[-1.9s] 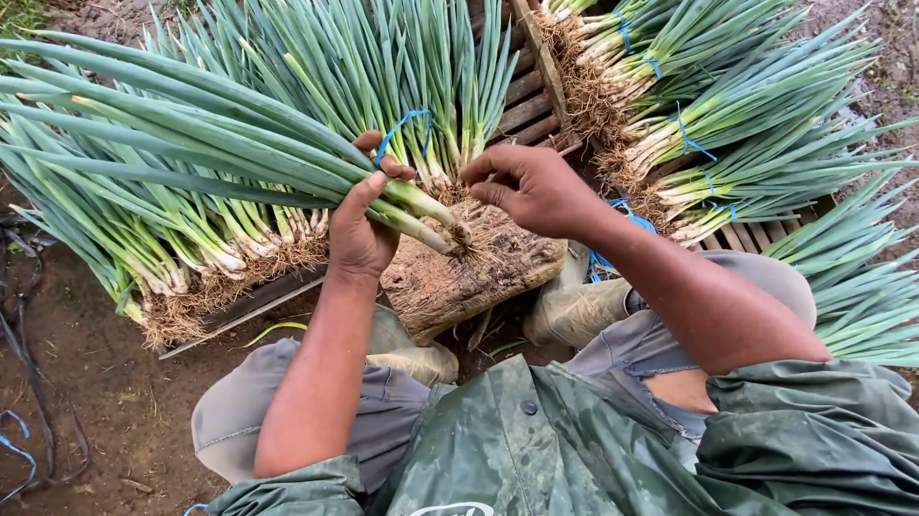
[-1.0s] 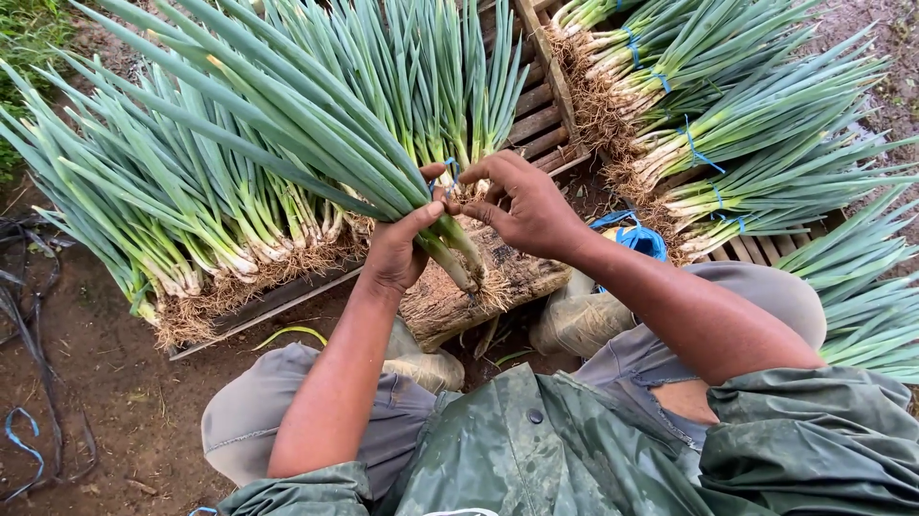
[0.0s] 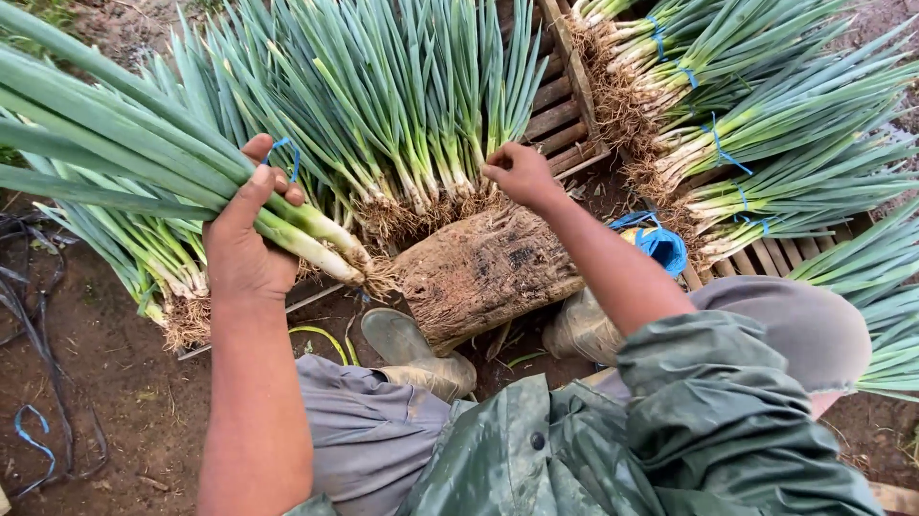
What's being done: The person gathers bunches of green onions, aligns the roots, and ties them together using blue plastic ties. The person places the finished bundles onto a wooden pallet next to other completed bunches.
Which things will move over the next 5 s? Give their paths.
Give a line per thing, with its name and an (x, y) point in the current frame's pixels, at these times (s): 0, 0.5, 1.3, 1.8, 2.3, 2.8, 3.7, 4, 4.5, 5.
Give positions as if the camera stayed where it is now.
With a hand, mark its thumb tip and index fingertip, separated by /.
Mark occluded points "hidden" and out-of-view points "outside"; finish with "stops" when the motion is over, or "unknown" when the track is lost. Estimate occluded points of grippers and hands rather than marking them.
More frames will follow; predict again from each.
bunch of green onions: (172, 161) (172, 112) (169, 87) (191, 96) (282, 115) (360, 151) (374, 146) (384, 151) stops
small handful of green onions: (428, 122) (428, 122) (408, 114) (428, 116) (519, 73) hidden hidden hidden hidden hidden
blue plastic tie: (287, 145) (301, 112) (303, 96) (336, 129) (403, 146) (462, 155) hidden hidden hidden hidden
left hand: (268, 173)/(265, 146) (269, 129)/(270, 109) (269, 112)/(274, 95) (289, 133)/(293, 115) (381, 155)/(389, 138) (433, 217)/(450, 164) (449, 215)/(453, 162) (475, 239)/(458, 164) (464, 232)/(456, 159) (479, 234)/(468, 172)
right hand: (479, 179)/(485, 173) (404, 191)/(421, 177) (426, 183)/(433, 176) (463, 178)/(458, 170) (566, 166)/(557, 145) (488, 256)/(489, 225) (472, 265)/(480, 210) (484, 260)/(471, 197) (483, 262)/(473, 191) (476, 276)/(466, 208)

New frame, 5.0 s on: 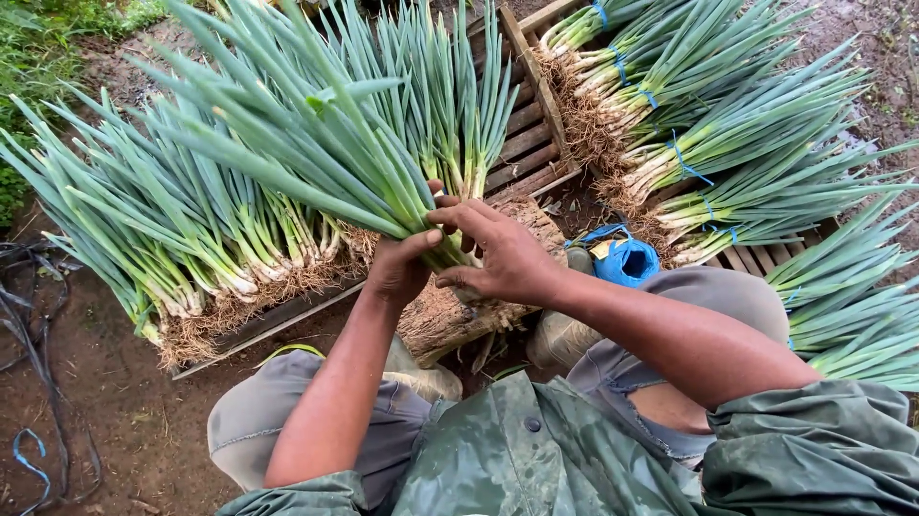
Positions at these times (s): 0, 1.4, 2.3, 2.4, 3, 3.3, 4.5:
bunch of green onions: (352, 161) (438, 179) (399, 170) (392, 162) (370, 164) (346, 168) (243, 179)
blue plastic tie: hidden (487, 232) hidden hidden hidden hidden (370, 170)
left hand: (443, 235)/(434, 181) (468, 263)/(474, 232) (467, 252)/(452, 206) (465, 244)/(446, 199) (434, 209)/(436, 203) (441, 210)/(428, 196) (332, 201)/(323, 184)
right hand: (439, 273)/(428, 211) (493, 136)/(510, 99) (449, 217)/(449, 195) (441, 215)/(443, 189) (429, 272)/(442, 233) (436, 270)/(447, 234) (472, 242)/(480, 236)

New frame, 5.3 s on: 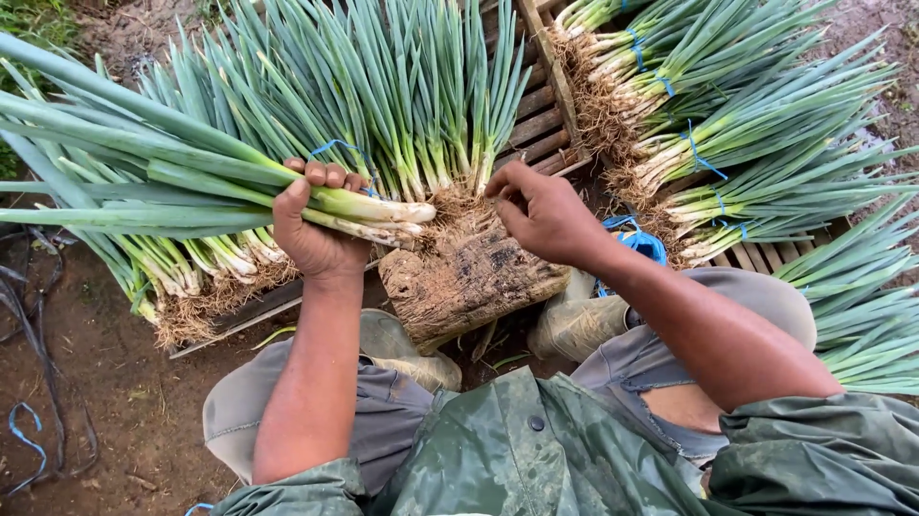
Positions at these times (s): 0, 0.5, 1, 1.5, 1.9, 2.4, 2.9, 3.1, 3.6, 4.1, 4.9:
bunch of green onions: (208, 175) (217, 169) (208, 162) (229, 156) (230, 157) (234, 168) (186, 164) (189, 169) (218, 159) (229, 153) (245, 158)
blue plastic tie: (345, 145) (362, 145) (363, 143) (380, 144) (384, 143) (388, 139) (351, 133) (362, 133) (388, 145) (394, 145) (400, 145)
left hand: (304, 183)/(294, 168) (317, 185)/(306, 167) (315, 188)/(305, 167) (333, 197)/(322, 170) (336, 200)/(324, 172) (353, 202)/(334, 176) (300, 208)/(286, 176) (306, 213)/(290, 178) (335, 211)/(320, 179) (344, 209)/(330, 176) (359, 213)/(345, 182)
right hand: (499, 210)/(487, 198) (482, 228)/(484, 231) (506, 182)/(493, 166) (483, 215)/(480, 208) (485, 211)/(489, 208) (491, 188)/(491, 195) (560, 144)/(557, 141) (562, 175)/(550, 145) (484, 222)/(484, 221) (515, 179)/(518, 181) (480, 223)/(480, 219)

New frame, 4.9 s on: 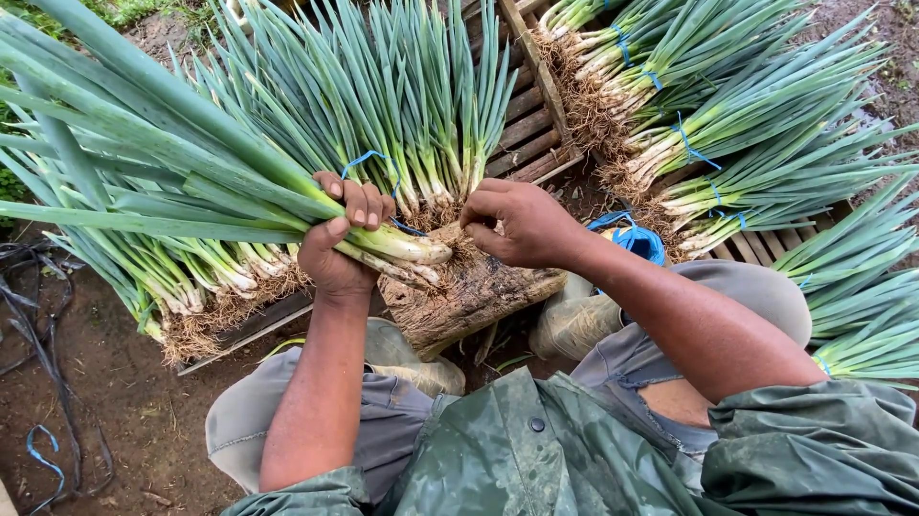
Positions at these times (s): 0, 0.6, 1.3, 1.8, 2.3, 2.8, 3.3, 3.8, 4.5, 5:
bunch of green onions: (230, 179) (198, 187) (198, 201) (190, 200) (192, 199) (191, 198) (191, 197) (198, 191) (194, 189) (200, 185)
blue plastic tie: (382, 156) (348, 154) (329, 165) (323, 166) (332, 167) (331, 168) (338, 164) (353, 158) stops
left hand: (345, 225)/(331, 196) (312, 210)/(296, 188) (310, 198)/(293, 190) (303, 198)/(285, 191) (306, 199)/(289, 191) (304, 200)/(287, 193) (298, 202)/(286, 190) (302, 202)/(294, 186) (299, 202)/(290, 185) (312, 204)/(302, 186)
right hand: (468, 229)/(468, 224) (511, 169)/(520, 173) (442, 254)/(440, 246) (469, 248)/(475, 246) (445, 273)/(443, 255) (459, 248)/(453, 252) (473, 224)/(470, 194) (466, 225)/(466, 227) (485, 215)/(460, 183) (474, 216)/(470, 222)

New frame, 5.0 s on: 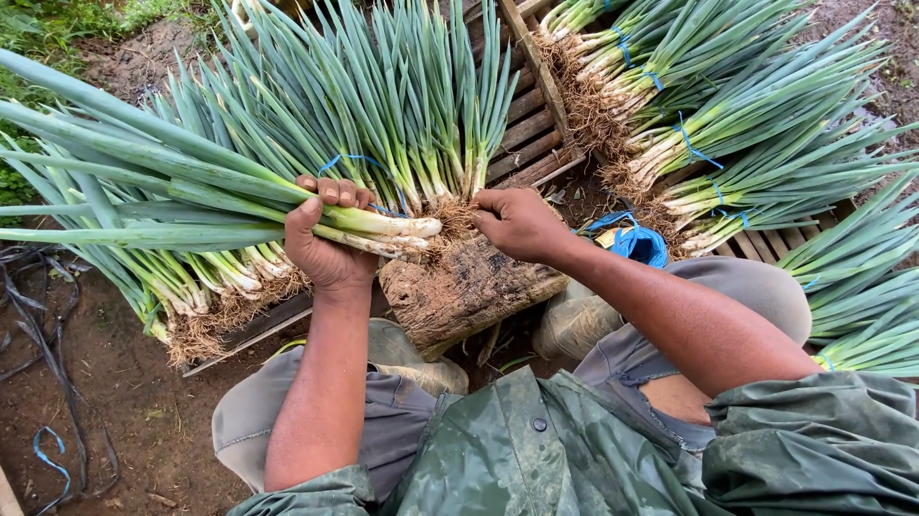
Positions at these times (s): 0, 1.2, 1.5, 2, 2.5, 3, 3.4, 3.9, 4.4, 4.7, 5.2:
bunch of green onions: (208, 186) (216, 169) (228, 156) (262, 123) (279, 110) (269, 116) (276, 121) (261, 123) (253, 126) (254, 127) (233, 138)
blue plastic tie: (362, 159) (363, 144) (381, 118) (415, 100) (437, 94) (430, 87) (428, 98) (406, 95) (403, 98) (409, 104) (389, 106)
left hand: (317, 205)/(307, 187) (342, 197)/(322, 176) (339, 177)/(320, 156) (380, 161)/(357, 136) (396, 156)/(371, 131) (386, 156)/(362, 132) (392, 159)/(369, 135) (370, 156)/(348, 132) (372, 161)/(349, 137) (376, 164)/(354, 140) (357, 168)/(333, 145)
right hand: (477, 217)/(473, 223) (485, 196)/(488, 198) (539, 146)/(537, 140) (517, 181)/(510, 162) (557, 142)/(548, 132) (526, 184)/(522, 161) (531, 175)/(527, 157) (563, 153)/(560, 128) (513, 193)/(506, 168) (512, 189)/(508, 168) (562, 142)/(562, 133)

